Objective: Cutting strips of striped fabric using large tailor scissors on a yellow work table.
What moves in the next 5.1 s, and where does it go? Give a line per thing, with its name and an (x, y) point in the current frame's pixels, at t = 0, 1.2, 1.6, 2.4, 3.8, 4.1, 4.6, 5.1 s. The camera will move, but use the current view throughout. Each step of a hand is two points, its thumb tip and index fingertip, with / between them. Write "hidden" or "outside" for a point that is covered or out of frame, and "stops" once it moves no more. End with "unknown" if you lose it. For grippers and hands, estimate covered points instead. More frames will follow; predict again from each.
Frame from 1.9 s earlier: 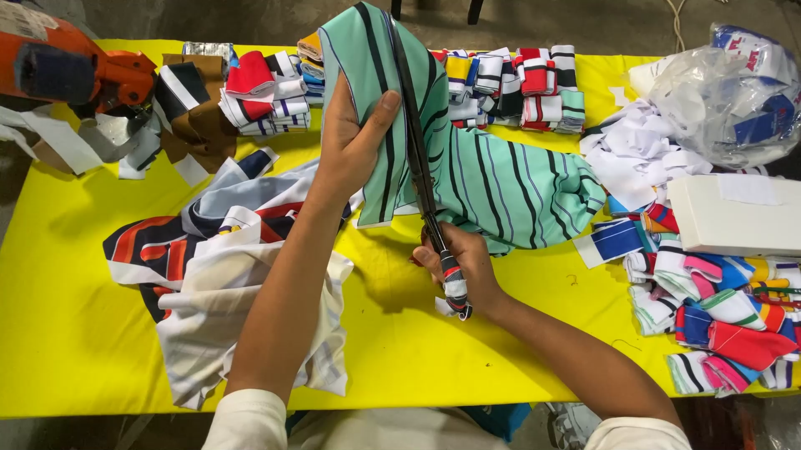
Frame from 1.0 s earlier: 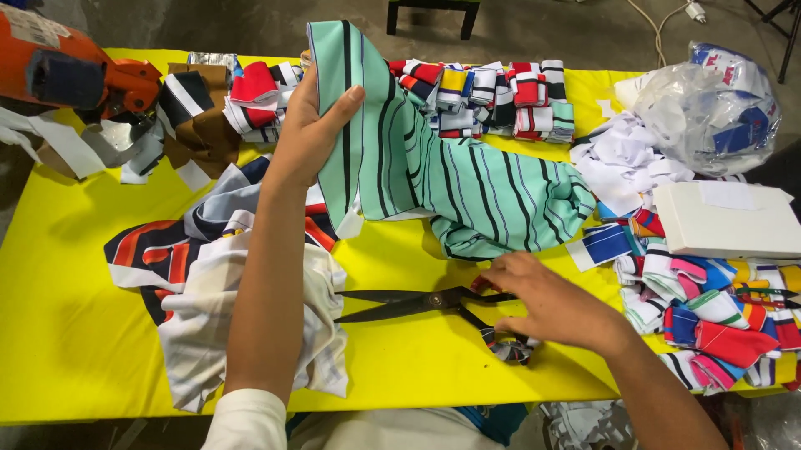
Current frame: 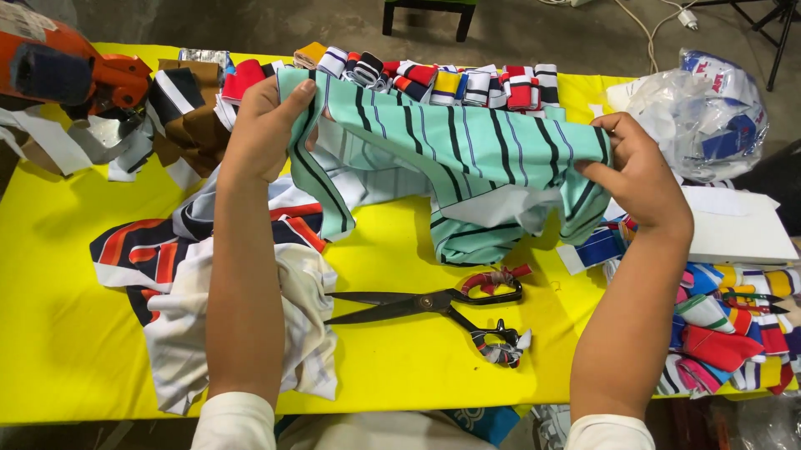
mint green striped fabric: (457, 156) (464, 184) (451, 203) (456, 190) (448, 214) (458, 198) (449, 236) (452, 227)
left hand: (309, 81)/(311, 98) (326, 80)/(335, 89) (351, 144)/(348, 157) (340, 97)/(353, 95) (359, 161)/(361, 147) (376, 158)/(370, 111) (386, 206)/(367, 209) (380, 195)/(364, 198)
right hand: (577, 164)/(586, 132) (585, 138)/(574, 141) (514, 177)/(522, 156) (559, 147)/(547, 133) (501, 215)/(514, 188) (535, 172)/(540, 145) (496, 217)/(502, 192) (512, 174)/(498, 172)

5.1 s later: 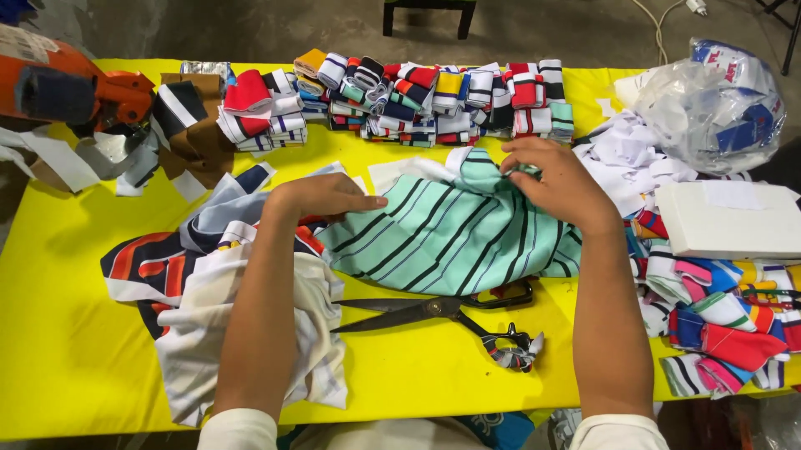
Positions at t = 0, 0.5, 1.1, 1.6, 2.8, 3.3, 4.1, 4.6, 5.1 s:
mint green striped fabric: (457, 231) (476, 213) (465, 224) (462, 230) (468, 244) (459, 241) (453, 229) (452, 212) (460, 206)
left hand: (382, 201)/(367, 204) (422, 244)/(411, 258) (402, 295)/(408, 267) (397, 295)/(405, 219) (435, 233)/(442, 213) (373, 246)/(366, 207) (339, 201)/(312, 201) (357, 180)/(325, 191) (337, 149)/(345, 151)
right hand: (517, 175)/(502, 174) (500, 133)/(473, 122) (473, 214)/(459, 192) (476, 251)/(476, 206) (490, 177)/(509, 191) (574, 226)/(581, 198) (551, 185)/(563, 159) (536, 155)/(546, 136) (536, 152)/(532, 143)

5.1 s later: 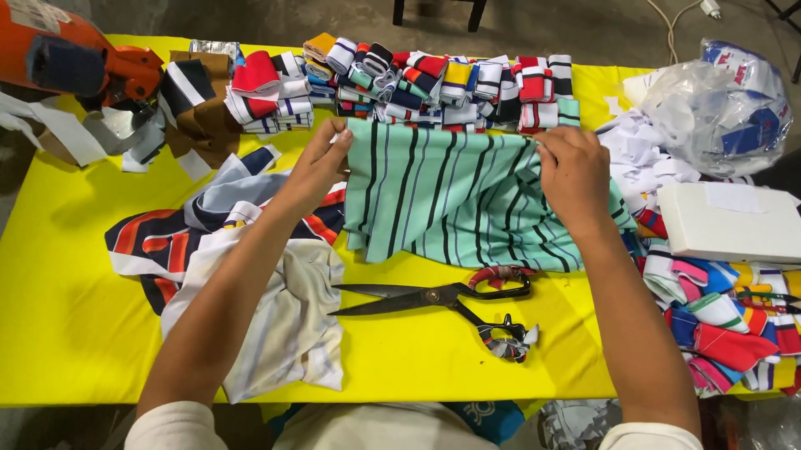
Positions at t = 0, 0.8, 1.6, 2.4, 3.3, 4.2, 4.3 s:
mint green striped fabric: (463, 198) (476, 195) (474, 200) (474, 197) (479, 194) stops
large black tailor scissors: (437, 296) (437, 296) (437, 296) (437, 296) (438, 298) (454, 213) (449, 225)
left hand: (343, 136)/(351, 139) (393, 205)/(370, 187) (388, 234)/(390, 225) (399, 216)/(400, 208) (370, 122)/(377, 123) (378, 115)/(377, 103) (388, 122)/(383, 100)
right hand: (541, 147)/(537, 138) (506, 187)/(505, 175) (502, 190)/(504, 177) (498, 198)/(499, 178) (507, 334)/(480, 288) (483, 269)/(458, 259) (460, 266)/(449, 272)

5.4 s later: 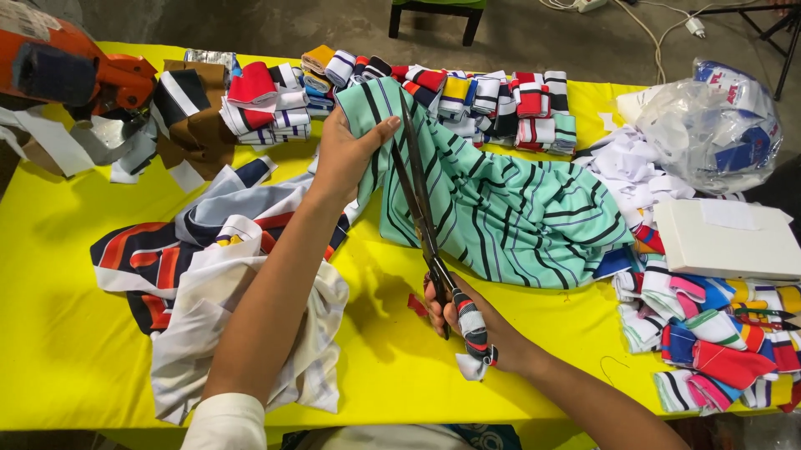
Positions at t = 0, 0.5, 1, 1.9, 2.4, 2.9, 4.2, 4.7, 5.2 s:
large black tailor scissors: (428, 240) (428, 228) (432, 228) (434, 228) (435, 227) (434, 229) (445, 246) (447, 303) (446, 300)
left hand: (396, 118)/(377, 102) (416, 127)/(395, 105) (412, 127)/(403, 95) (422, 135)/(404, 91) (422, 137)/(407, 92) (423, 138)/(408, 93) (400, 134)/(394, 92) (363, 111)/(358, 74) (360, 147)/(351, 157)
right hand: (447, 306)/(425, 294) (431, 281)/(421, 277) (425, 275)/(419, 277) (425, 277)/(426, 287) (426, 279)/(429, 289) (423, 278)/(429, 291) (451, 314)/(453, 316) (499, 347)/(483, 303) (500, 235)/(509, 218)

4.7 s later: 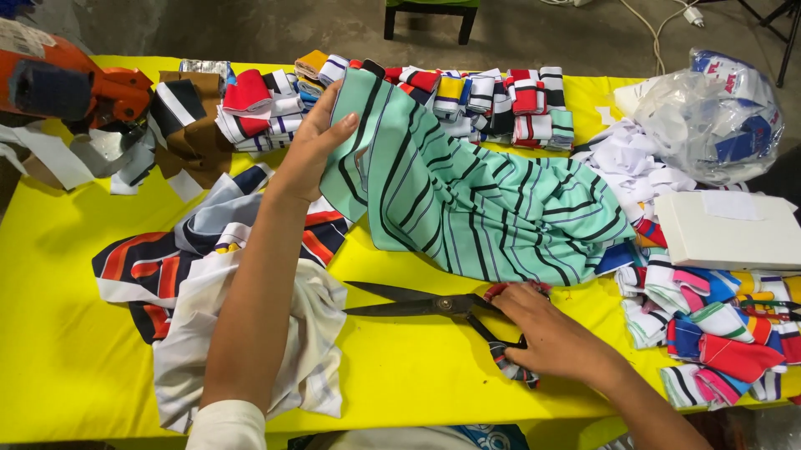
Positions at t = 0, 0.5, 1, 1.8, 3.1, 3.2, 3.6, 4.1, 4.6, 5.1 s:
mint green striped fabric: (476, 198) (466, 200) (481, 207) (472, 193) (488, 197) (487, 196) (489, 197) (491, 198) (486, 185) (481, 177)
large black tailor scissors: (448, 304) (447, 301) (447, 301) (447, 301) (447, 301) (446, 301) (445, 300) (447, 302) (455, 292) (482, 293)
left hand: (355, 115)/(350, 79) (355, 151)/(348, 161) (376, 153)/(387, 154) (374, 165)/(366, 186) (384, 185)/(374, 170) (389, 189)/(375, 166) (387, 179)/(354, 181) (355, 176)/(356, 185) (365, 130)/(368, 129) (369, 113)/(371, 106)
right hand: (502, 347)/(484, 303) (499, 234)/(508, 217) (574, 179)/(557, 166) (552, 200)/(543, 158) (496, 338)/(482, 304) (494, 348)/(476, 306) (476, 335)/(481, 299) (511, 340)/(471, 288) (512, 318)/(485, 287) (541, 353)/(485, 329)

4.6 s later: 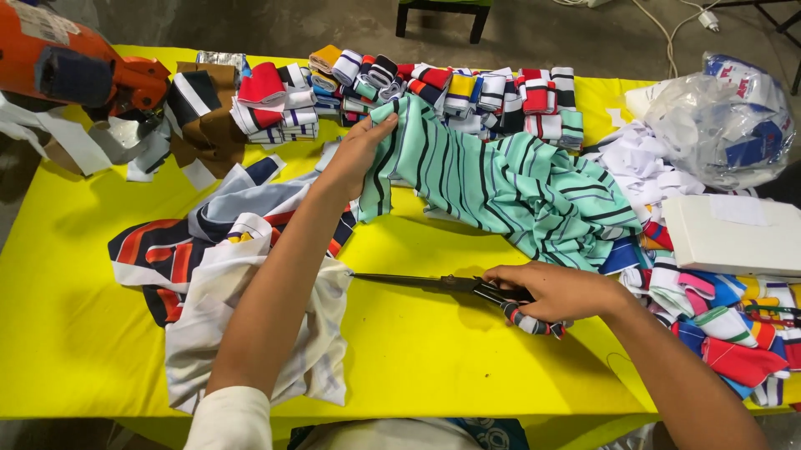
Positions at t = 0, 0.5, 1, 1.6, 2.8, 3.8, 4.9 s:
mint green striped fabric: (494, 181) (490, 172) (492, 164) stops
large black tailor scissors: (461, 285) (487, 286) (456, 291) (450, 283) (440, 216) stops
left hand: (376, 123)/(379, 123) (383, 105)/(384, 99) (400, 119)/(389, 98) (403, 116)/(391, 94) (418, 119)/(413, 98) (407, 112)/(416, 98) (417, 121)/(413, 92)
right hand: (516, 312)/(490, 281) (544, 345)/(489, 322) (482, 381)/(446, 325) (464, 366)/(438, 310) (428, 280)/(432, 236) (430, 268)/(433, 240) (432, 263)/(433, 252)

